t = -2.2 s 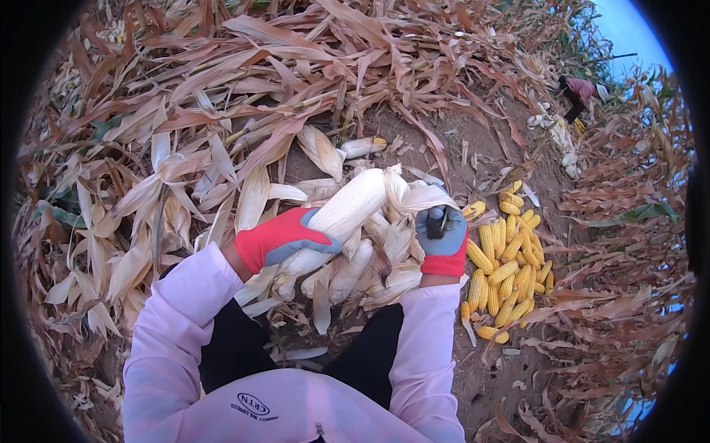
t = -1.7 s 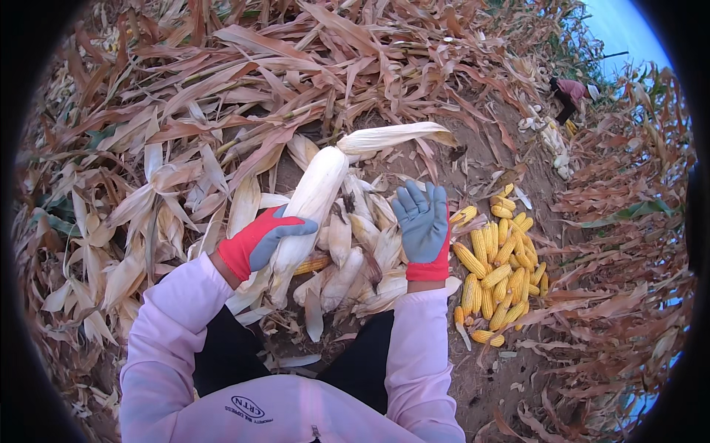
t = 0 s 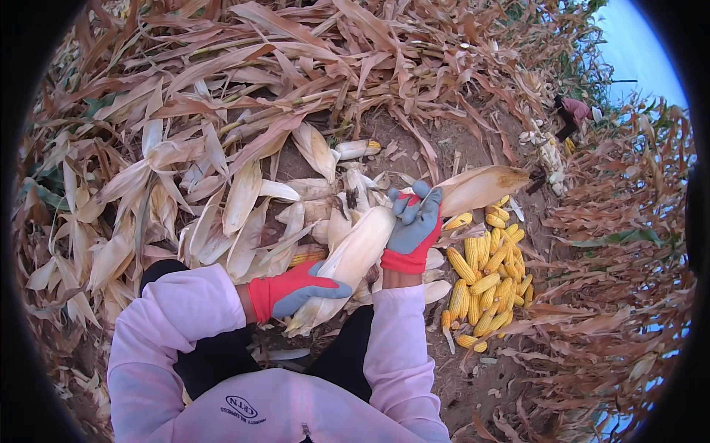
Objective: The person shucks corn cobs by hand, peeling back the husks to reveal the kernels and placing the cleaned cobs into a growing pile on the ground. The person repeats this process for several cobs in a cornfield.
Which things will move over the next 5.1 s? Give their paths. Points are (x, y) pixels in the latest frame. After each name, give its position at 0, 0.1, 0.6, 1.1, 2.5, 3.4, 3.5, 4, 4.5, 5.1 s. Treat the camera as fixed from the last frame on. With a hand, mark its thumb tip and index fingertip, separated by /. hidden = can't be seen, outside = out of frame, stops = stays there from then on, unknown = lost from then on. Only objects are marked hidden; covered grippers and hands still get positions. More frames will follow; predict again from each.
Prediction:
ear of corn: (348, 264) (352, 266) (346, 254) (326, 261) (359, 247) (357, 251) (352, 245) (376, 268) (350, 322) (395, 245)
corn husk with dark silk: (477, 188) (487, 197) (445, 218) (378, 194) (486, 222) (414, 179) (390, 188) (472, 231) (394, 218) (240, 198)
left hand: (348, 289)/(354, 278) (349, 296)/(359, 279) (338, 292)/(339, 261) (301, 285)/(307, 247) (373, 254)/(365, 230) (359, 283)/(354, 238) (356, 279)/(353, 239) (360, 298)/(380, 293) (316, 342)/(345, 305) (352, 269)/(382, 217)
right hand: (442, 192)/(414, 188) (453, 199)/(428, 194) (416, 199)/(404, 187) (373, 207)/(366, 231) (464, 204)/(431, 184) (407, 195)/(409, 190) (400, 195)/(402, 189) (481, 218)/(474, 241) (416, 229)/(409, 244) (389, 192)/(360, 186)

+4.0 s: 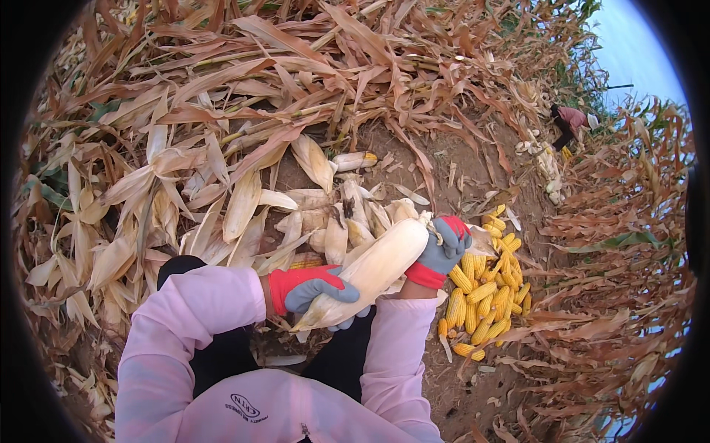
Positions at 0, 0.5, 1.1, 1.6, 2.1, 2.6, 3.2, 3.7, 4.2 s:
ear of corn: (369, 272) (344, 326) (387, 249) (349, 233) (368, 215) (340, 214) stops
corn husk with dark silk: (457, 233) (393, 225) (241, 204) stops
left hand: (353, 299)/(373, 296) (311, 344)/(340, 310) (346, 272)/(374, 223) (326, 210)/(345, 165) (359, 203)/(367, 211) (347, 220)/(363, 201) (350, 237)/(352, 203) (349, 230)/(353, 201) (344, 236)/(347, 204)
right hand: (471, 225)/(465, 247) (410, 237)/(403, 252) (382, 200)/(356, 196) (376, 239)/(336, 234) (400, 229)/(346, 221) (349, 235)/(338, 216) (376, 209)/(373, 199) (366, 205)/(362, 189) (360, 221)/(362, 197)

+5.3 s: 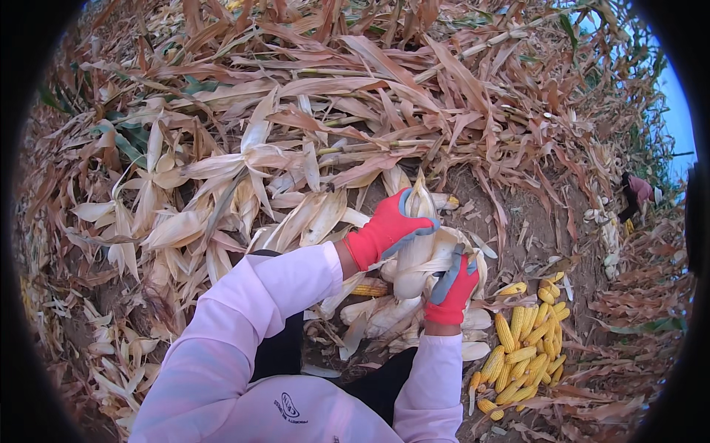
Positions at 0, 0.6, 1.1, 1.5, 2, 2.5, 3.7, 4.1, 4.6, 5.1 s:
ear of corn: (415, 241) (402, 188) (464, 272) (435, 280) (429, 279) (422, 286) (456, 343) (425, 267) (436, 242) (412, 221)
broad pale corn husk: (444, 253) (504, 225) (554, 268) (531, 222) (445, 242) (486, 229) (407, 196) (311, 185) stops
left hand: (434, 225)/(425, 195) (376, 149)/(379, 147) (438, 256)/(451, 243) (434, 309)/(433, 289) (427, 305)/(419, 285) (408, 313)/(407, 279) (410, 361)/(448, 336) (400, 256)/(439, 238) (427, 202)/(418, 174) (425, 205)/(424, 210)
right hand: (460, 247)/(454, 244) (512, 263)/(499, 240) (523, 269)/(510, 256) (489, 250)/(485, 241) (466, 254)/(489, 236) (472, 251)/(469, 256) (447, 251)/(438, 234) (477, 264)/(425, 262) (443, 267)/(420, 258) (389, 270)/(435, 240)

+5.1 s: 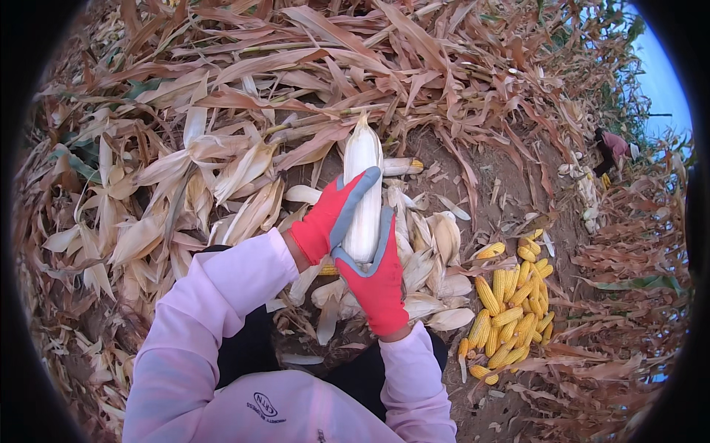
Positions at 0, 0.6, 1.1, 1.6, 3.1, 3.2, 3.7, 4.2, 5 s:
ear of corn: (362, 194) (373, 196) (387, 210) (364, 198) (392, 199) (386, 198) (387, 204) (392, 216) (386, 242)
left hand: (373, 175)/(375, 179) (359, 168)/(371, 179) (379, 180)/(384, 169) (367, 159)/(382, 171) (391, 232)/(399, 191) (390, 230)/(396, 190) (393, 239)/(386, 194) (392, 256)/(386, 197) (402, 251)/(403, 226)
right hand: (342, 251)/(390, 211) (339, 251)/(392, 215) (357, 249)/(380, 221) (362, 243)/(359, 223) (370, 261)/(380, 231) (364, 260)/(378, 229) (423, 231)/(422, 217) (408, 231)/(407, 234) (443, 230)/(438, 227)

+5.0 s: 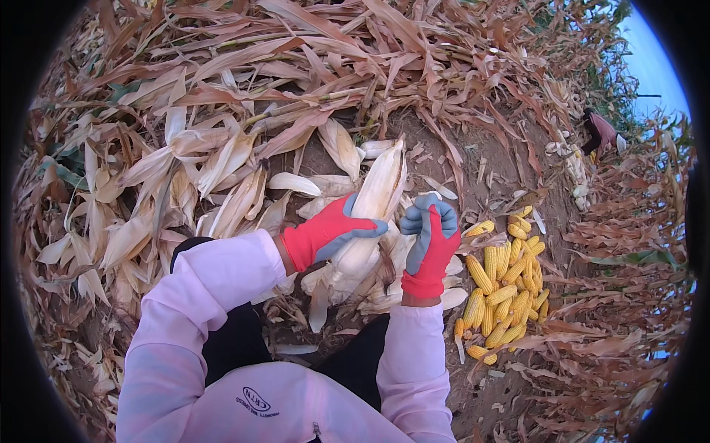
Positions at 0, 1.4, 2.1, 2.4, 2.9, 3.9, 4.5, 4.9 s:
ear of corn: (367, 219) (370, 198) (358, 221) (354, 220) (311, 151) (327, 178) (328, 173) (323, 165)
thin corn husk leaf: hidden hidden (388, 199) (384, 197) (423, 195) (419, 174) (396, 190) hidden
left hand: (383, 227)/(384, 203) (373, 229)/(367, 182) (371, 217)/(370, 189) (369, 209)/(368, 188) (301, 118)/(305, 119) (323, 142)/(332, 152) (318, 130)/(358, 141) (317, 132)/(348, 138)
right hand: (425, 204)/(420, 202) (386, 208)/(387, 216) (386, 222)/(385, 223) (385, 217)/(381, 222) (446, 216)/(442, 220) (389, 204)/(363, 217) (389, 198)/(370, 192) (353, 209)/(307, 207)

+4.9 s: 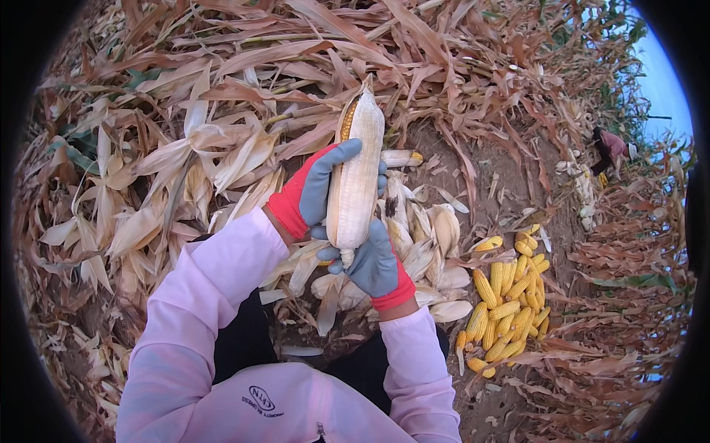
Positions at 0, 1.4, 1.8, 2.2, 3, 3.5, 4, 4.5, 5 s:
ear of corn: (355, 174) (367, 189) (364, 182) (365, 188) (369, 205) (368, 224) (364, 219) (396, 230) (460, 227)
left hand: (354, 141)/(380, 149) (378, 169)/(371, 156) (349, 127)/(357, 140) (345, 127)/(366, 144) (364, 128)/(393, 144) (364, 147)/(391, 175) (338, 142)/(359, 159) (346, 137)/(368, 158) (291, 91)/(316, 97)
right hand: (382, 220)/(335, 214) (348, 234)/(364, 210) (346, 237)/(380, 206) (351, 250)/(373, 216) (364, 278)/(361, 237) (372, 296)/(370, 249) (341, 262)/(359, 216) (434, 205)/(424, 195) (510, 230)/(492, 218)

